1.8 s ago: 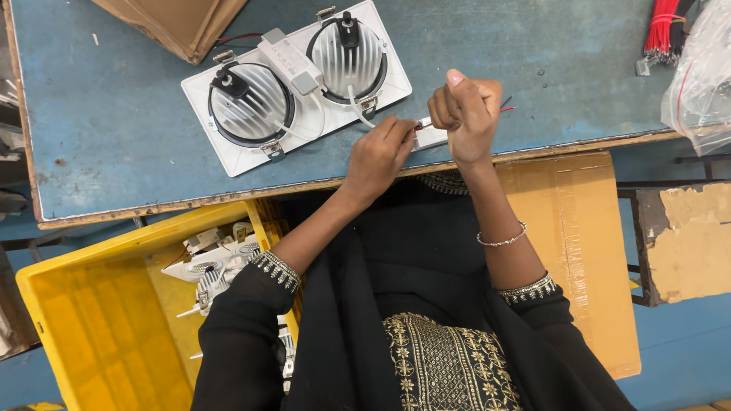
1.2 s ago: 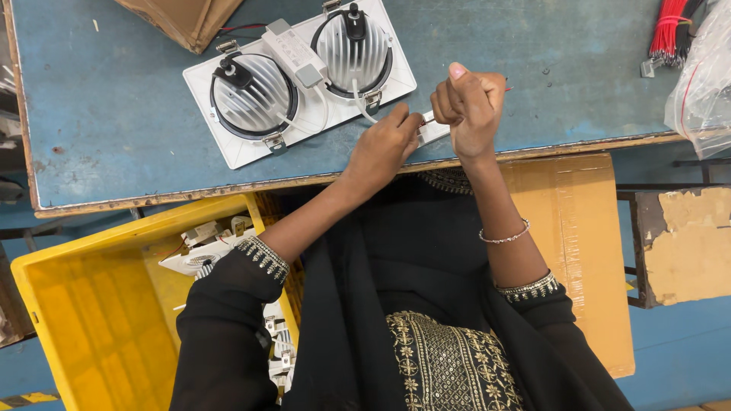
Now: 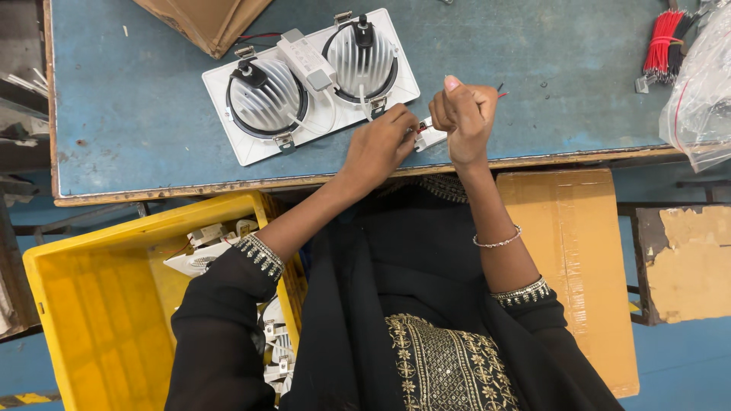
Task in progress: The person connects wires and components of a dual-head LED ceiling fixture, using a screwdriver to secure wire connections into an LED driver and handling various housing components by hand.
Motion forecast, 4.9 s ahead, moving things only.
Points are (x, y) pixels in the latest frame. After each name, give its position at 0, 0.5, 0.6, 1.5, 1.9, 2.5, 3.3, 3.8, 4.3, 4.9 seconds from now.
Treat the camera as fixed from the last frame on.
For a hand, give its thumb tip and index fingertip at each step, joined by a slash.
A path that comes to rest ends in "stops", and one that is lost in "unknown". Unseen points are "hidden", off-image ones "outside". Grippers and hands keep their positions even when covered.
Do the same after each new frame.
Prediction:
white LED driver: (434, 135) (433, 136) (433, 135) (436, 138) (434, 138) (435, 135) (437, 136) (446, 129) (450, 137) (449, 138)
yellow-handled screwdriver: (450, 115) (450, 116) (450, 116) (455, 116) (452, 117) (451, 115) (455, 115) (470, 110) (466, 145) (461, 150)
right hand: (455, 81)/(464, 124) (459, 80)/(467, 124) (460, 79)/(467, 124) (463, 79)/(469, 122) (463, 80)/(469, 123) (461, 80)/(470, 123) (464, 79)/(471, 122) (502, 66)/(498, 112) (433, 152)/(442, 117) (433, 153)/(444, 120)

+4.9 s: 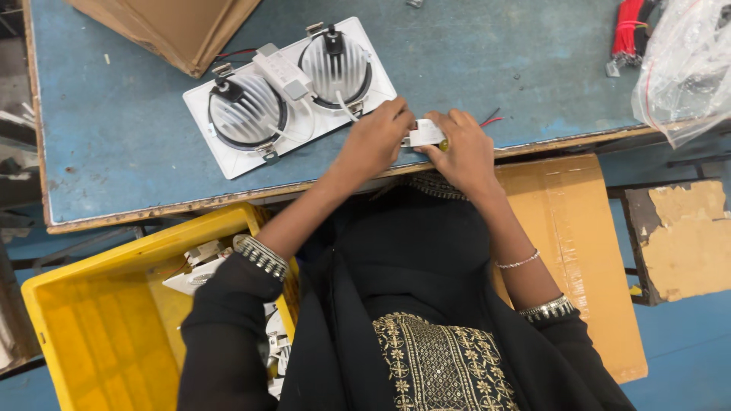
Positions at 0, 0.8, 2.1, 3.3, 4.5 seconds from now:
white LED driver: (431, 132) (469, 129) (481, 123) (481, 123) (442, 127)
yellow-handled screwdriver: (447, 145) (454, 139) (505, 64) stops
small grey driver terminal cover: (415, 2) (415, 2) outside (403, 123) (433, 131)
left hand: (402, 134)/(408, 127) (409, 130)/(421, 120) (405, 133)/(403, 129) (392, 132)/(383, 120) (403, 139)/(402, 131)
right hand: (420, 150)/(428, 117) (425, 147)/(437, 114) (384, 15)/outside (400, 131)/(399, 112) (426, 142)/(422, 117)

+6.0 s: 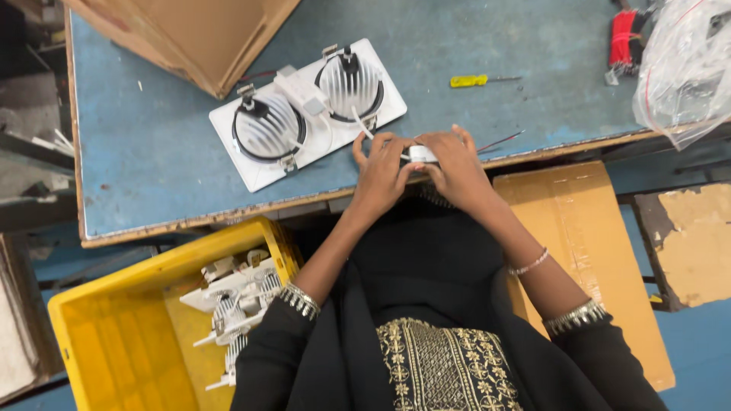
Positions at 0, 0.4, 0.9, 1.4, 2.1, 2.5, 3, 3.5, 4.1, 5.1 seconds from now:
white dual-head LED fixture: (308, 114) (308, 114) (321, 135) (351, 112) (269, 151) (134, 331) (193, 338) (173, 333) (187, 336) (205, 315)
white LED driver: (432, 154) (431, 151) (323, 82) (324, 144) (225, 182) hidden hidden hidden hidden hidden
small grey driver terminal cover: (419, 153) (420, 148) (339, 103) hidden hidden hidden hidden hidden hidden hidden
left hand: (419, 163)/(411, 144) (422, 155)/(410, 145) (335, 116)/(336, 113) (397, 158)/(370, 128) (285, 174)/(287, 165) (151, 317)/(120, 323) (177, 343)/(160, 349) (167, 348)/(168, 354) (179, 349)/(188, 343) (219, 282)/(225, 277)
right hand: (425, 167)/(420, 141) (426, 161)/(420, 140) (417, 123)/(447, 91) (422, 71)/(426, 90) (410, 90)/(414, 119) (419, 92)/(420, 110) (407, 86)/(410, 101) (418, 88)/(415, 100) (418, 99)/(420, 114) (404, 66)/(407, 82)

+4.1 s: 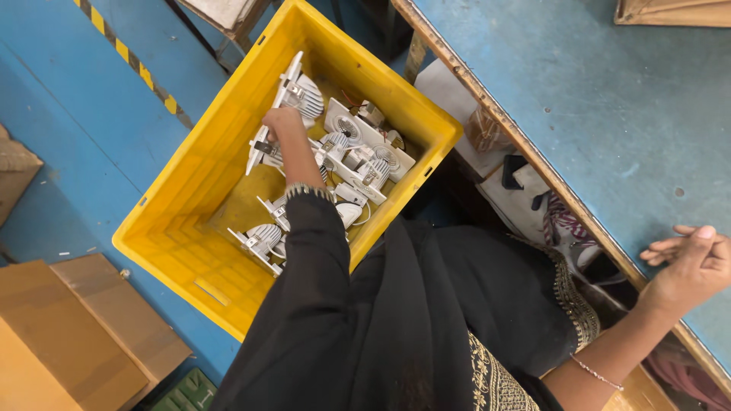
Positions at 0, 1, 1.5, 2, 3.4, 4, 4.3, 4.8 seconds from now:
white dual-head LED fixture: (281, 114) (351, 139) (412, 132) stops
left hand: (265, 113)/(271, 116) (369, 126)/(374, 127) (718, 218)/(701, 216) (680, 222)/(666, 220) (710, 173)/outside outside (710, 166)/outside (694, 159)/(723, 127)
right hand: (703, 240)/(675, 245) outside/(726, 222) outside outside (695, 264)/(707, 259) outside outside (677, 193)/(681, 177)

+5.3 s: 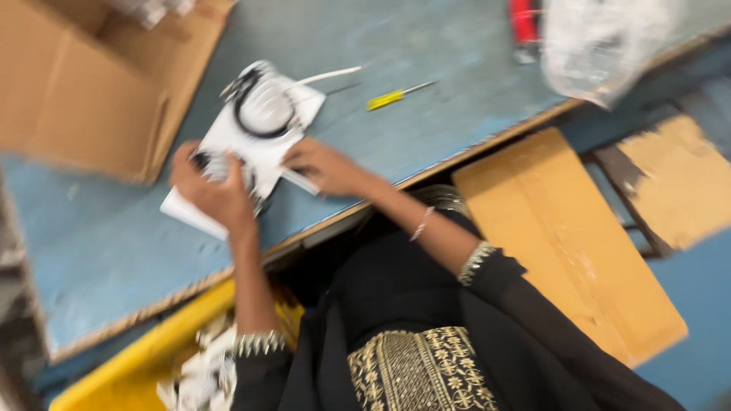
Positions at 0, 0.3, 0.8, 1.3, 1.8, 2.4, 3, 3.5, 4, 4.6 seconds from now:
white dual-head LED fixture: (244, 151) (229, 150) (232, 149) (236, 151) (236, 148) (229, 143) (238, 154) stops
white LED driver: (171, 5) (171, 5) (171, 5) (171, 5) (171, 5) (171, 5) (171, 5) outside outside (363, 175)
left hand: (233, 154)/(200, 146) (230, 155)/(181, 143) (304, 160)/(305, 159) (304, 169)/(302, 171) (298, 164)/(298, 164) (289, 165)/(293, 169) (295, 172)/(299, 174) (299, 174)/(304, 178) (294, 169)/(300, 173) (303, 172)/(304, 177)
right hand: (302, 174)/(283, 165) (314, 159)/(305, 154) (321, 154)/(321, 153) (317, 163)/(315, 150) (312, 157)/(307, 156) (306, 75)/(310, 74) outside (211, 40)/(190, 6) (261, 5)/(250, 1) (385, 125)/(373, 100)

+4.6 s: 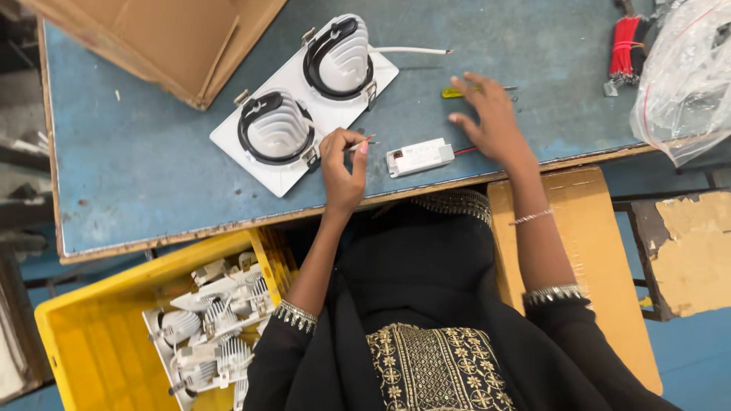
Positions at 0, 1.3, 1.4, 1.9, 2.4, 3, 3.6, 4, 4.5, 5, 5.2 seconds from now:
yellow-handled screwdriver: (471, 90) (472, 112) (466, 127) (433, 139) (420, 142) (422, 141) (436, 142) (424, 146) stops
white dual-head LED fixture: (305, 105) (309, 127) (309, 126) (312, 129) (312, 129) (311, 129) (312, 128) (312, 131) stops
left hand: (364, 144)/(363, 148) (380, 157)/(377, 155) (381, 157)/(378, 155) (386, 158)/(382, 157) (386, 159)/(384, 159) (389, 164)/(386, 161) (391, 161)/(386, 160) (389, 163)/(390, 156) (398, 164)/(393, 163) (382, 167)/(384, 159) (383, 172)/(387, 158)
right hand: (453, 120)/(450, 91) (510, 67)/(486, 121) (492, 88)/(479, 134) (451, 108)/(454, 145) (434, 113)/(445, 148) (435, 111)/(446, 146) (457, 114)/(459, 150) (437, 118)/(449, 151) (437, 116)/(447, 148) (430, 114)/(442, 146) (430, 114)/(443, 146)

